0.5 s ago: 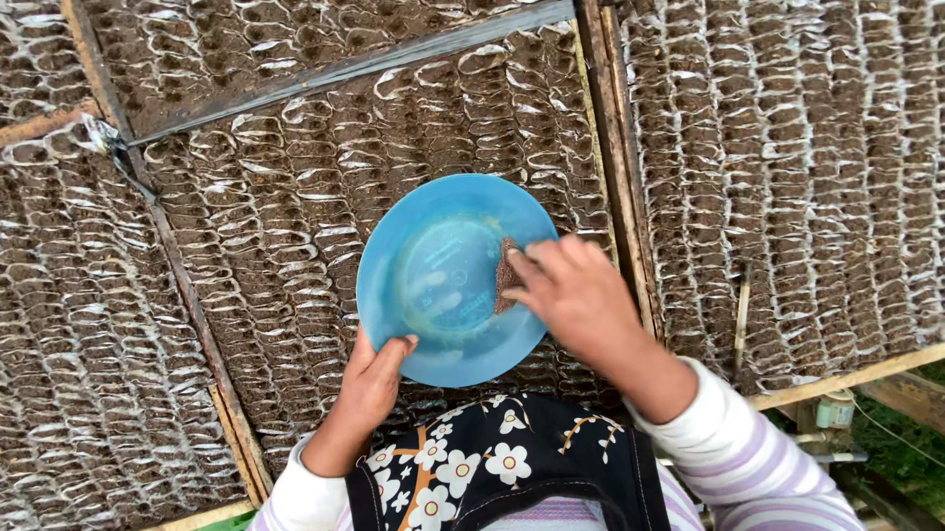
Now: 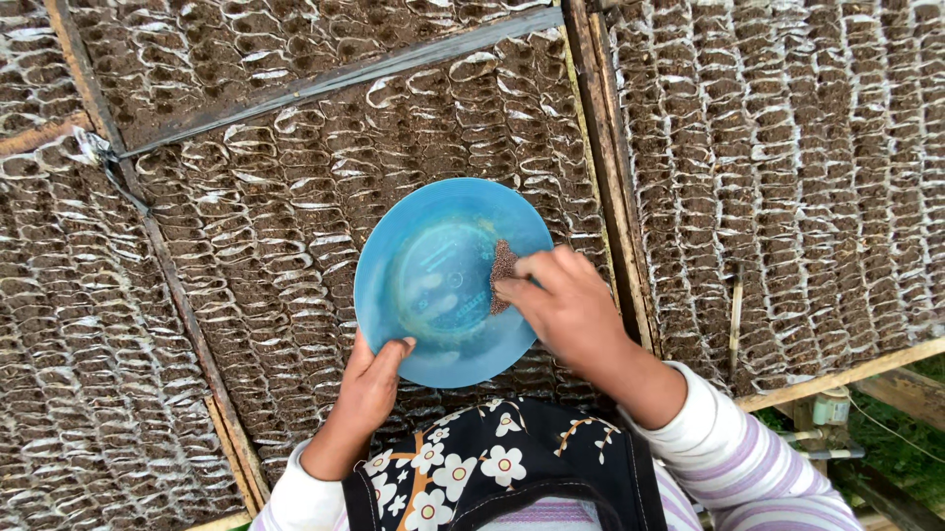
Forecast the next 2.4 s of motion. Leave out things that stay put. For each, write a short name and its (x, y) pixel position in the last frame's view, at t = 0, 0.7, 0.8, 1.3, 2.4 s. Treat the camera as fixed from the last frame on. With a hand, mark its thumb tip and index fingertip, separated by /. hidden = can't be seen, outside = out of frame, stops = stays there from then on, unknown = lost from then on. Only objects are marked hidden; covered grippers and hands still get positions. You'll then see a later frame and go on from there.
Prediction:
blue plastic plate with seeds: (453, 283) (427, 268) (427, 269) (425, 269) (405, 270)
left hand: (408, 347)/(404, 325) (380, 346)/(369, 306) (377, 347)/(367, 308) (376, 346)/(367, 311) (351, 367)/(366, 351)
right hand: (503, 304)/(503, 289) (589, 179)/(604, 175) (589, 178)/(605, 174) (588, 154)/(592, 153) (745, 308)/(761, 284)

